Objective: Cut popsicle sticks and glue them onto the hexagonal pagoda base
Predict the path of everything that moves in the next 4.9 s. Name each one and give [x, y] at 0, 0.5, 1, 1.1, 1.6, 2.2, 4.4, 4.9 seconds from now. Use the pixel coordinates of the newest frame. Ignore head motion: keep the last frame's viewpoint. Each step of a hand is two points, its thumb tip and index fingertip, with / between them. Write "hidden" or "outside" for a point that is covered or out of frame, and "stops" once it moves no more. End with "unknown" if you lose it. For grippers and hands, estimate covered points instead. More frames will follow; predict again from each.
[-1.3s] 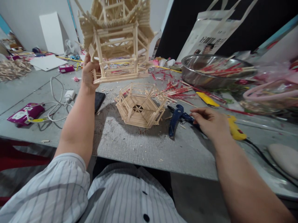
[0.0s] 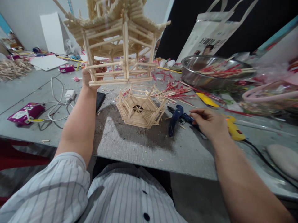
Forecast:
wooden stick pagoda with pointed roof: [117, 32] [119, 32] [122, 33] [122, 34] [118, 43] [115, 54] [117, 54] [119, 53]
left hand: [87, 54]/[94, 67] [89, 53]/[95, 60] [99, 56]/[95, 51] [99, 55]/[95, 52] [102, 63]/[96, 54] [105, 65]/[96, 56] [113, 69]/[105, 57] [115, 69]/[105, 59]

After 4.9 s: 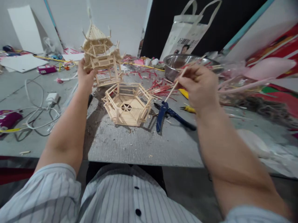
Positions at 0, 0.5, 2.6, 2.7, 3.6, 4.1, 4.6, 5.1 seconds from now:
wooden stick pagoda with pointed roof: [102, 53] [101, 54] [94, 56] [94, 57] [104, 63] stops
thin wooden stick: [175, 85] [158, 120] [153, 119] [153, 119] [153, 118] [155, 115] [141, 106] [139, 113]
left hand: [100, 70]/[88, 59] [98, 74]/[89, 62] [102, 76]/[92, 56] [103, 77]/[94, 58] [101, 84]/[99, 74] [94, 52]/[91, 64] [124, 110]/[122, 99] [131, 116]/[131, 112]
right hand: [174, 78]/[179, 74] [161, 119]/[165, 117] [155, 121]/[159, 120] [155, 120]/[158, 120] [154, 119]/[159, 117] [160, 116]/[166, 113] [151, 108]/[155, 107] [145, 115]/[149, 114]

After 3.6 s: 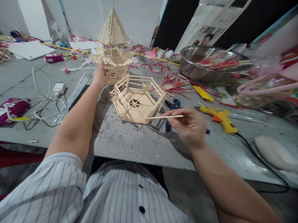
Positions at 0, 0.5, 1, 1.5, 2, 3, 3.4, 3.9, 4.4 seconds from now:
thin wooden stick: [165, 117] [167, 114] [154, 103] [150, 110] [149, 109] [148, 102] [149, 103] [150, 114] [148, 124]
left hand: [108, 75]/[106, 64] [103, 37]/[99, 52] [134, 106]/[132, 93] [140, 113]/[140, 108] [138, 111]/[137, 107] [122, 94]/[126, 92] [121, 92]/[123, 94] [141, 116]/[139, 110] [147, 124]/[143, 123]
right hand: [166, 118]/[172, 116] [173, 115]/[181, 112] [165, 105]/[169, 104] [156, 112]/[160, 112] [157, 111]/[156, 110] [167, 106]/[163, 108] [166, 106]/[163, 107] [157, 115]/[156, 114] [149, 124]/[149, 124]

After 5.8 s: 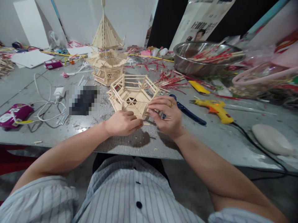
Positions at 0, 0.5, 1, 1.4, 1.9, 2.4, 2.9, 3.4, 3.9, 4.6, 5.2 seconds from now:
thin wooden stick: [141, 124] [137, 111] [142, 112] [139, 108] [138, 107] [139, 106] [139, 106] [139, 106] stops
left hand: [143, 124]/[138, 123] [138, 111]/[135, 111] [140, 109]/[136, 111] [136, 117]/[137, 101] [128, 110]/[126, 102] [127, 106]/[124, 104] stops
right hand: [150, 111]/[146, 110] [157, 106]/[155, 105] [143, 113]/[141, 113] [147, 110]/[146, 109] [152, 108]/[152, 109] [154, 107]/[154, 109] [152, 109]/[154, 111] [152, 110]/[154, 112] [151, 110]/[151, 112] [148, 110]/[148, 111] [148, 110]/[148, 110]

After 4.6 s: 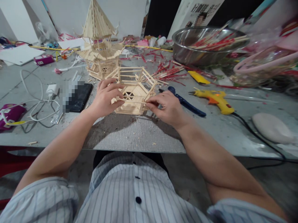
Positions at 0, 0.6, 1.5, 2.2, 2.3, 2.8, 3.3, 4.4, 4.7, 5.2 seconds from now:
thin wooden stick: [133, 102] [133, 102] [133, 103] [133, 102] [133, 102] [133, 102] [142, 95] [132, 103] stops
left hand: [122, 101]/[121, 100] [123, 102]/[122, 100] [124, 102]/[120, 101] [123, 103]/[124, 98] [124, 103]/[123, 99] [130, 106]/[129, 96] [138, 95]/[135, 100] [127, 111]/[125, 92] [124, 108]/[121, 97] [125, 106]/[123, 93]

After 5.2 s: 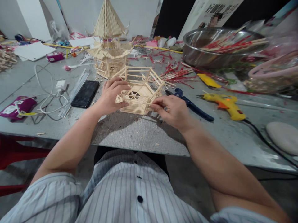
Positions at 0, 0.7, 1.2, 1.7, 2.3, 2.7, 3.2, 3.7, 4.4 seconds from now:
left hand: [130, 104]/[129, 91] [126, 107]/[124, 81] [114, 103]/[116, 104] [122, 105]/[124, 105] [122, 104]/[115, 108] stops

